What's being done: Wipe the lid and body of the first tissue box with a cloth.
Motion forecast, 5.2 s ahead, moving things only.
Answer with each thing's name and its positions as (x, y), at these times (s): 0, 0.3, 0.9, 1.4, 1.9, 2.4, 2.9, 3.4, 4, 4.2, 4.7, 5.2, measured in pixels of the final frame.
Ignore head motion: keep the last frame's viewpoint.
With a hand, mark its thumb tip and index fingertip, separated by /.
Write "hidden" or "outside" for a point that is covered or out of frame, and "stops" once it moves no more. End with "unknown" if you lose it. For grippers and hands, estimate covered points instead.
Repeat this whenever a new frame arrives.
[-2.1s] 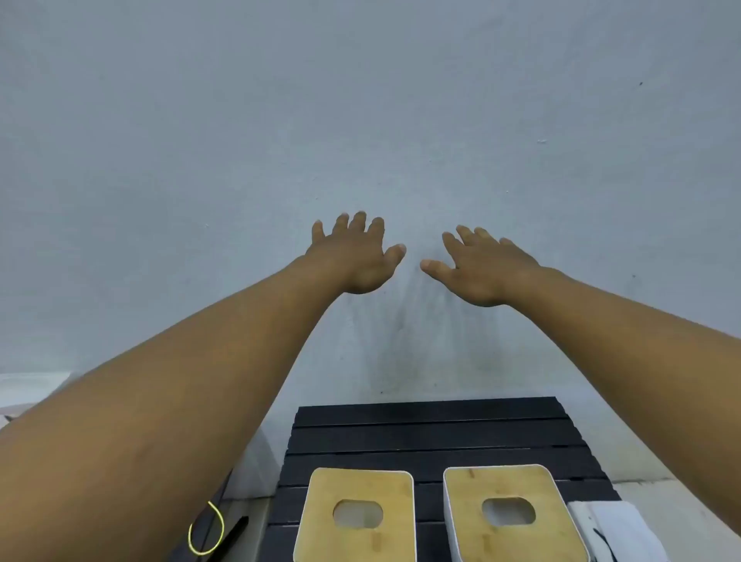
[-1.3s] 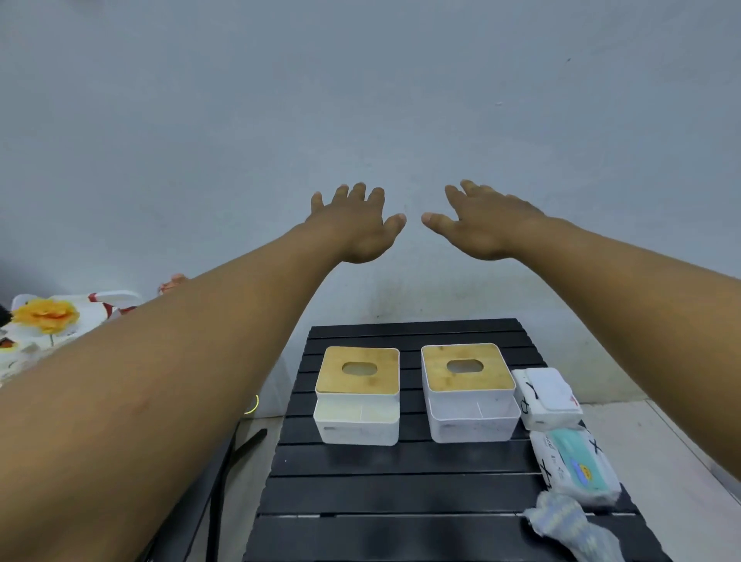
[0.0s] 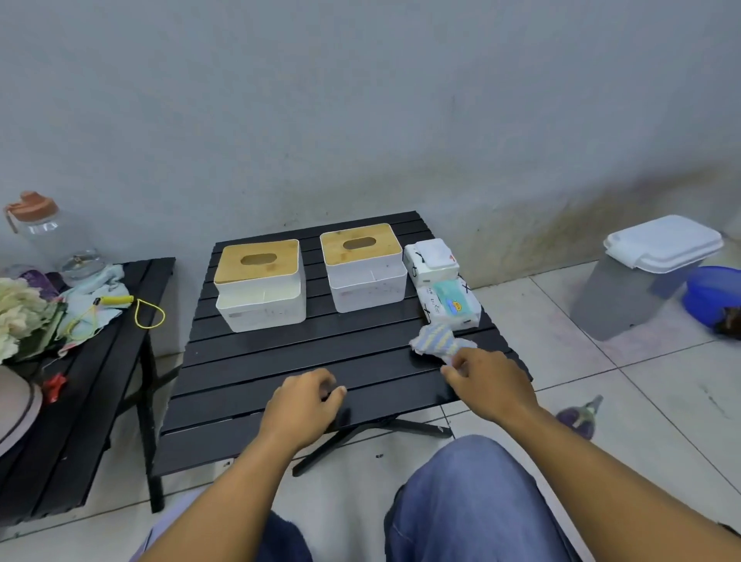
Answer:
blue and white striped cloth: (438, 342) (430, 339) (428, 343) (376, 343) (340, 338) (344, 329) (346, 334) (352, 329) (356, 324) (354, 326) (343, 345) (343, 340)
bamboo lid with oval slot: (258, 260) (258, 260) (258, 260) (258, 260) (258, 260) (258, 260) (265, 277) (269, 302) stops
white plastic tissue box body: (263, 300) (263, 300) (263, 300) (263, 300) (263, 300) (265, 297) (269, 315) (271, 344) stops
left hand: (342, 384)/(336, 386) (338, 374)/(331, 377) (330, 373)/(323, 368) (310, 368)/(303, 365) (290, 338)/(283, 336) (270, 308)/(259, 297) (274, 327)/(263, 333) (277, 357)/(271, 362) (299, 302)/(279, 325) (308, 308)/(279, 332) (322, 309)/(283, 331) (324, 309)/(284, 324)
right hand: (445, 364)/(453, 370) (438, 332)/(449, 329) (448, 353)/(442, 320) (378, 320)/(379, 315) (325, 319)/(340, 308) (356, 291)/(340, 304) (349, 311)/(349, 310) (358, 309)/(354, 301) (360, 306)/(361, 304) (360, 308)/(360, 304) (341, 321)/(337, 313) (344, 314)/(344, 301)

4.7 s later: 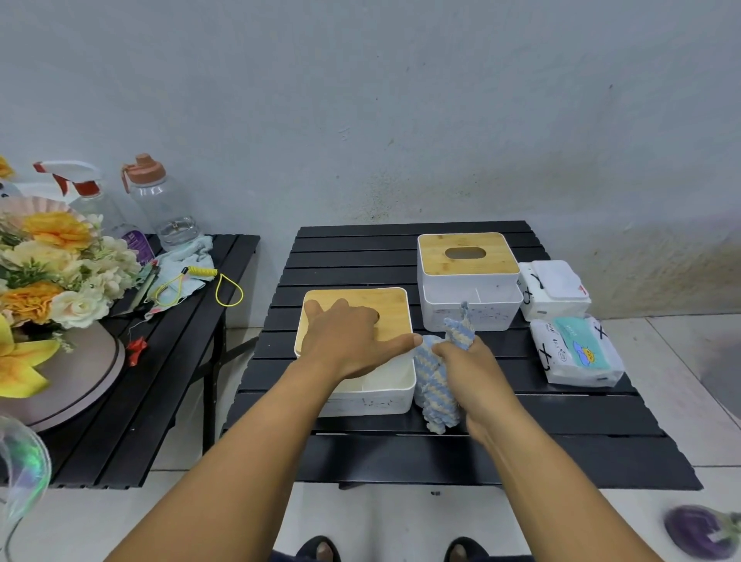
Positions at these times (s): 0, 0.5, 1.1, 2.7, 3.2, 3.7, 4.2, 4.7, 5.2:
blue and white striped cloth: (435, 377) (436, 370) (440, 318) (363, 280) (349, 305) (353, 314) (361, 311) (377, 299) (364, 313)
bamboo lid with oval slot: (360, 316) (358, 311) (379, 261) (392, 333) (373, 301) (371, 300) (347, 296) (342, 298) (339, 298)
left hand: (420, 330)/(367, 345) (423, 330)/(370, 338) (405, 253)/(374, 294) (349, 290)/(395, 294) (323, 275)/(340, 296) (304, 269)/(331, 295) (300, 269)/(331, 292) (292, 270)/(321, 289) (278, 270)/(314, 293)
right hand: (439, 348)/(434, 336) (445, 341)/(444, 323) (462, 285)/(451, 295) (361, 304)/(360, 257) (343, 349)/(323, 297) (348, 375)/(328, 314) (366, 358)/(346, 311) (384, 343)/(374, 289) (364, 364)/(361, 311)

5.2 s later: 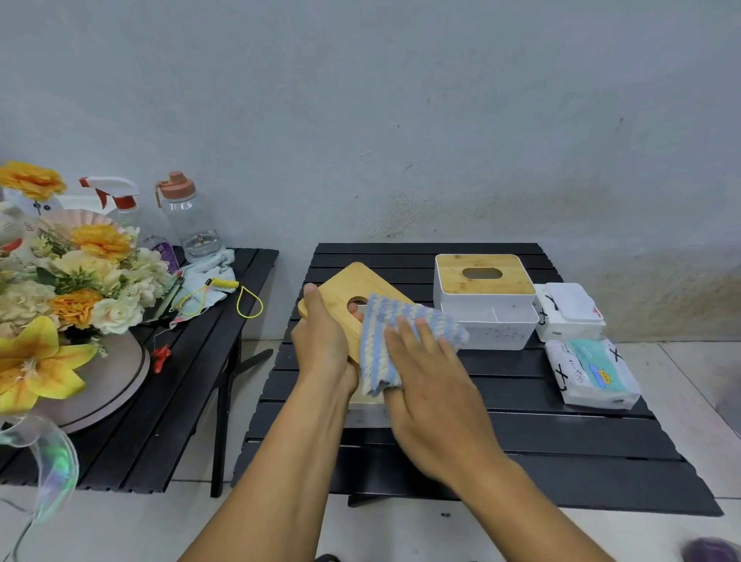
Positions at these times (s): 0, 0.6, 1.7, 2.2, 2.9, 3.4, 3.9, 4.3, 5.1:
blue and white striped cloth: (391, 328) (411, 283) (404, 307) (378, 342) (383, 334) (395, 332) (437, 333) (499, 284) (389, 314)
bamboo lid with oval slot: (366, 313) (401, 351) (401, 300) (372, 299) (384, 301) (404, 291) (395, 299) (381, 296) (386, 284)
left hand: (310, 285)/(343, 308) (376, 269)/(413, 309) (347, 271)/(389, 296) (297, 270)/(343, 284) (313, 265)/(346, 299) (363, 246)/(394, 278) (378, 274)/(393, 285) (347, 267)/(364, 267) (353, 272)/(398, 285)
right hand: (393, 377)/(388, 326) (419, 314)/(422, 257) (390, 360)/(377, 300) (393, 392)/(371, 334) (383, 365)/(383, 318) (387, 375)/(407, 311) (407, 316)/(403, 328) (487, 273)/(466, 287) (380, 360)/(375, 295)

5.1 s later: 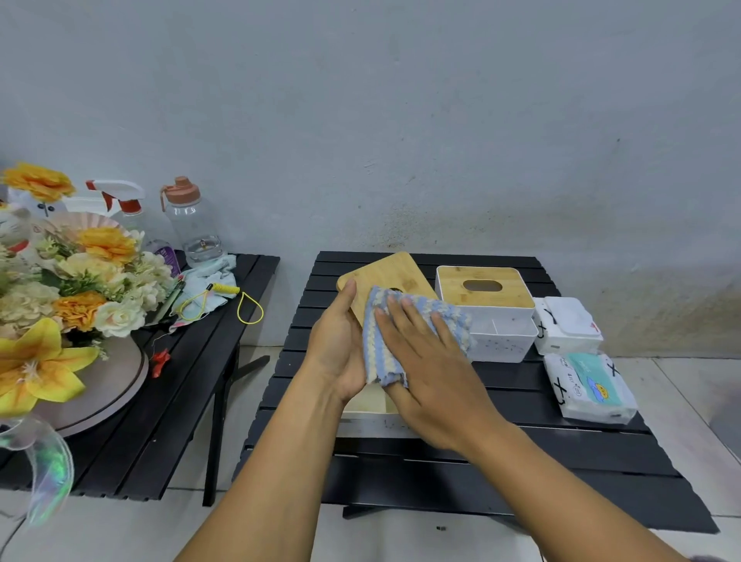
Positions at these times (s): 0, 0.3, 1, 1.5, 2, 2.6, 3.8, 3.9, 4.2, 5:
blue and white striped cloth: (394, 324) (402, 308) (427, 265) (405, 294) (412, 289) (415, 313) (462, 338) (462, 340) (463, 339) (448, 332)
bamboo lid with oval slot: (390, 294) (397, 289) (412, 317) (397, 303) (402, 294) (384, 292) (420, 333) (418, 331) (417, 329) (430, 336)
left hand: (358, 282)/(402, 296) (368, 285)/(404, 287) (381, 288)/(416, 287) (378, 289)/(408, 292) (374, 278)/(408, 283) (343, 280)/(387, 285) (408, 320)/(405, 314) (414, 315)/(417, 302) (423, 308)/(417, 296) (441, 300)/(450, 292)
right hand: (385, 370)/(380, 305) (399, 321)/(408, 267) (424, 276)/(429, 230) (380, 326)/(386, 272) (380, 327)/(379, 269) (385, 353)/(390, 292) (463, 272)/(461, 298) (462, 260)/(462, 297) (464, 246)/(474, 295) (453, 241)/(455, 281)

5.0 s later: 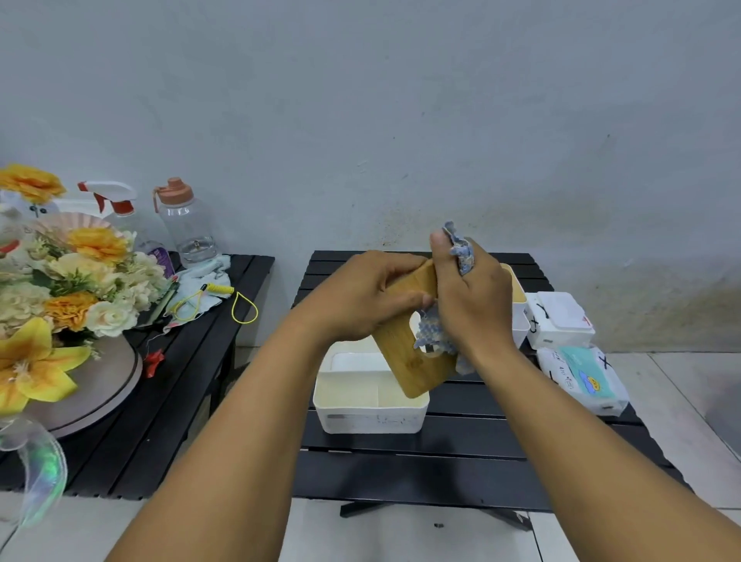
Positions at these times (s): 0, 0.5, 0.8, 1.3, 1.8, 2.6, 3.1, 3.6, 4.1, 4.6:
blue and white striped cloth: (435, 324) (453, 315) (443, 320) (454, 334) (441, 333) (405, 360) (423, 364) (425, 346) (433, 334) (442, 311)
bamboo lid with oval slot: (418, 329) (420, 304) (418, 336) (399, 297) (294, 285) (288, 321) (307, 357) (321, 372) (333, 409) (333, 409)
white plastic tissue box body: (369, 382) (369, 382) (369, 382) (369, 382) (369, 382) (376, 373) (393, 384) (393, 377) (403, 367) (386, 356)
left hand: (429, 293)/(438, 285) (410, 284)/(411, 283) (434, 293)/(425, 298) (369, 268)/(366, 284) (256, 283)/(265, 289) (260, 327)/(269, 333) (282, 354)/(288, 360) (306, 371)/(298, 397) (362, 312)/(355, 300) (395, 335)/(369, 348)
right hand: (439, 234)/(442, 274) (462, 231)/(465, 258) (422, 233)/(445, 267) (444, 248)/(454, 288) (430, 278)/(439, 306) (408, 361)/(418, 368) (422, 367)/(439, 374) (421, 351)/(443, 361) (429, 348)/(446, 352) (426, 318)/(422, 323)

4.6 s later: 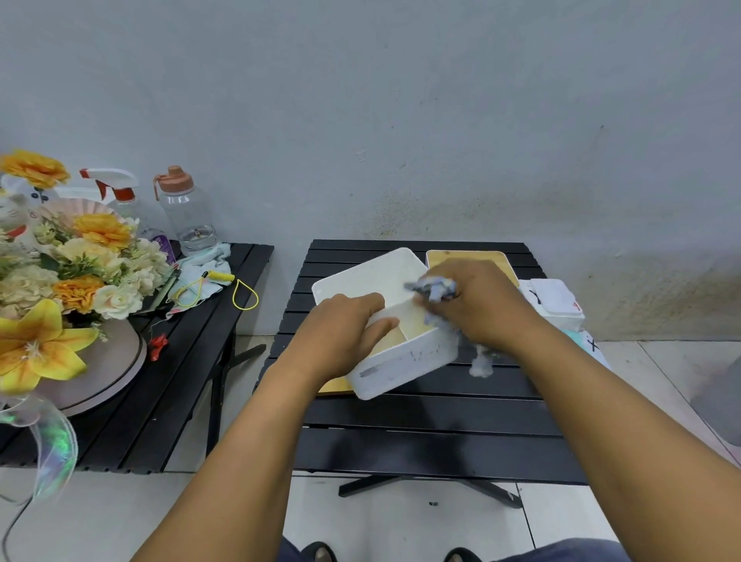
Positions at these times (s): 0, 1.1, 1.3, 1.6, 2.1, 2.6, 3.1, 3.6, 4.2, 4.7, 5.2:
blue and white striped cloth: (438, 292) (376, 319) (390, 279) (365, 319) (410, 255) (380, 309) (366, 309) (436, 287) (425, 291) (386, 286) (390, 257)
white plastic tissue box body: (386, 323) (384, 285) (373, 294) (374, 284) (380, 313) (372, 294) (375, 279) (389, 311) (378, 300) (369, 306) (389, 334)
left hand: (393, 316)/(368, 328) (368, 284)/(344, 308) (372, 285)/(355, 311) (353, 289)/(329, 303) (365, 297)/(367, 312) (356, 284)/(355, 306) (349, 303)/(340, 308) (381, 304)/(378, 307) (368, 338)/(373, 325) (354, 290)/(356, 300) (371, 304)/(352, 318)
right hand: (422, 299)/(418, 304) (344, 335)/(380, 278) (369, 274)/(404, 231) (342, 344)/(368, 280) (414, 267)/(411, 229) (390, 334)/(374, 281) (362, 336)/(342, 283) (442, 245)/(423, 237) (428, 269)/(404, 251) (398, 302)/(378, 260) (385, 264)/(385, 232)

